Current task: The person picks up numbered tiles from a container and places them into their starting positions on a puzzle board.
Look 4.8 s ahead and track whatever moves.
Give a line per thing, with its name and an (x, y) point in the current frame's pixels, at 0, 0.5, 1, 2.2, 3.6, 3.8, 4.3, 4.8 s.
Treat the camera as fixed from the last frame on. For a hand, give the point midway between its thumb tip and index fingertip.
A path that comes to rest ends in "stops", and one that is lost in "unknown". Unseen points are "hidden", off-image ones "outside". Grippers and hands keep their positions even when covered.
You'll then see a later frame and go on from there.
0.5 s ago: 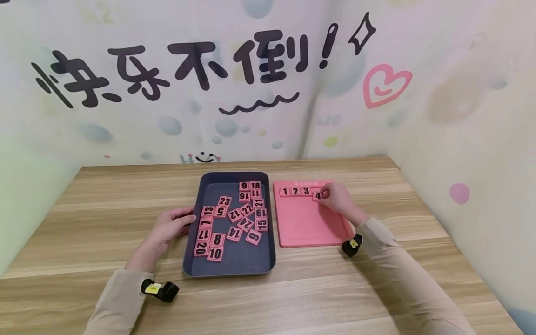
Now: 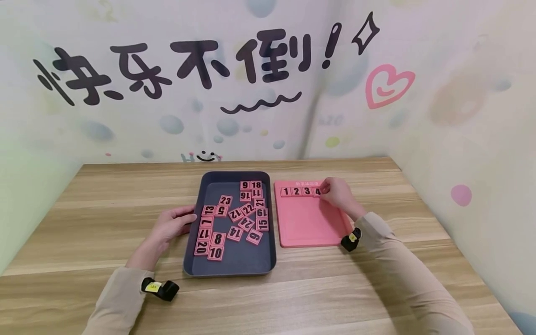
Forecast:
pink number 5 tile: (221, 210) (221, 210) (221, 210) (221, 210) (220, 211) (220, 210) (222, 206) (233, 197)
right hand: (320, 193) (320, 193) (316, 186) (229, 195) (219, 211) (220, 213) (223, 208) (234, 198)

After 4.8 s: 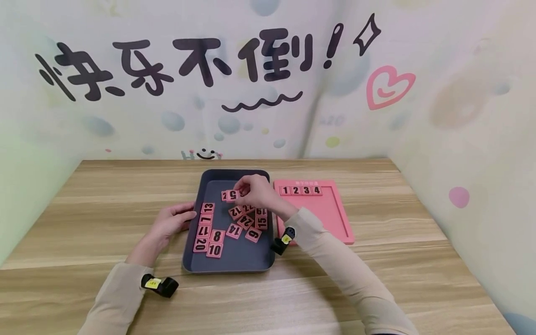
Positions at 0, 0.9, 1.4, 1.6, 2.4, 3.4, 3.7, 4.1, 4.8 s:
pink number 5 tile: (233, 195) (279, 192) (304, 198) (311, 200) (322, 205) (327, 206) (330, 205) (329, 197) (328, 190)
right hand: (234, 196) (279, 194) (305, 201) (312, 204) (324, 207) (322, 208) (327, 208) (328, 198) (330, 192)

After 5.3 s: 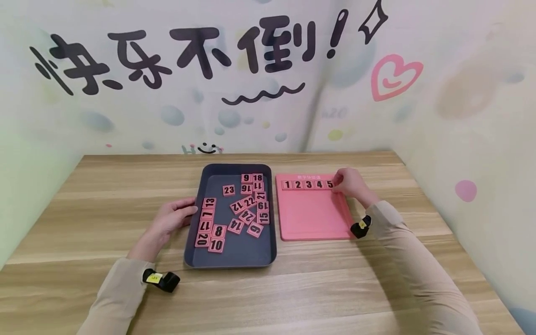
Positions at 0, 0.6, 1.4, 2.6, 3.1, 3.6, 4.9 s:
pink number 6 tile: (255, 230) (255, 230) (255, 230) (255, 230) (255, 230) (255, 228) (272, 208)
right hand: (333, 187) (300, 178) (255, 188) (252, 214) (251, 228) (251, 230) (267, 209)

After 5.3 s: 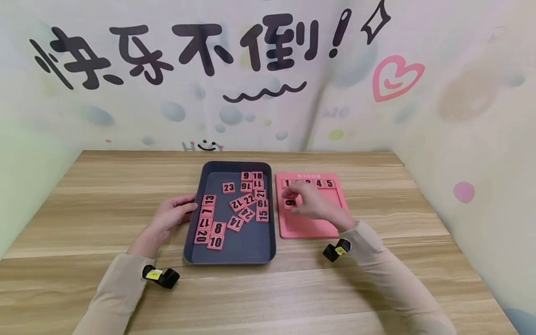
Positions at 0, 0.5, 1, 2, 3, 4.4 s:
right hand: (285, 205) (291, 210) (292, 207) (291, 200) (291, 192) (215, 201)

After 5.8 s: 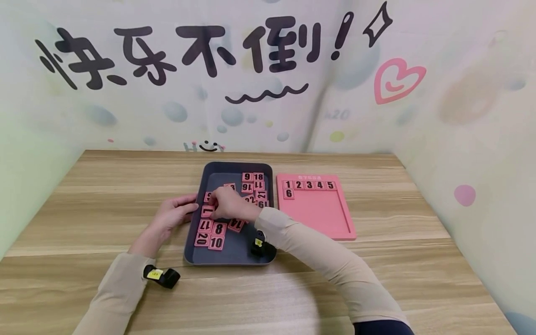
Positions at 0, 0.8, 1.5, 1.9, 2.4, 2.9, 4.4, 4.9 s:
pink number 7 tile: (208, 211) (234, 193) (278, 189) (293, 195) (305, 198) (305, 196) hidden (301, 193)
right hand: (209, 212) (236, 195) (279, 193) (295, 198) (306, 201) (306, 203) (275, 190) (239, 207)

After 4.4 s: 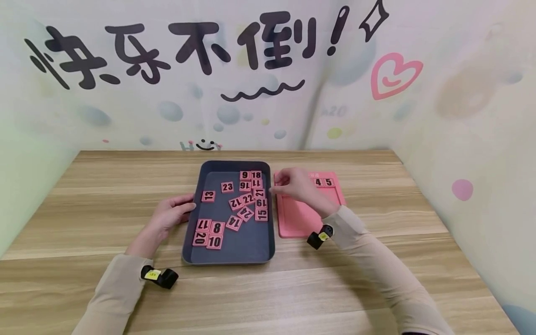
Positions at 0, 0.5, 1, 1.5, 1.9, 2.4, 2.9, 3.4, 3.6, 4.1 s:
pink number 8 tile: (217, 227) (217, 227) (217, 227) (217, 227) (217, 226) (219, 225) (230, 218) (260, 204) (272, 200) (300, 196)
right hand: (272, 188) (236, 207) (224, 220) (217, 226) (217, 225) (220, 226) (232, 219) (262, 205) (274, 202) (302, 198)

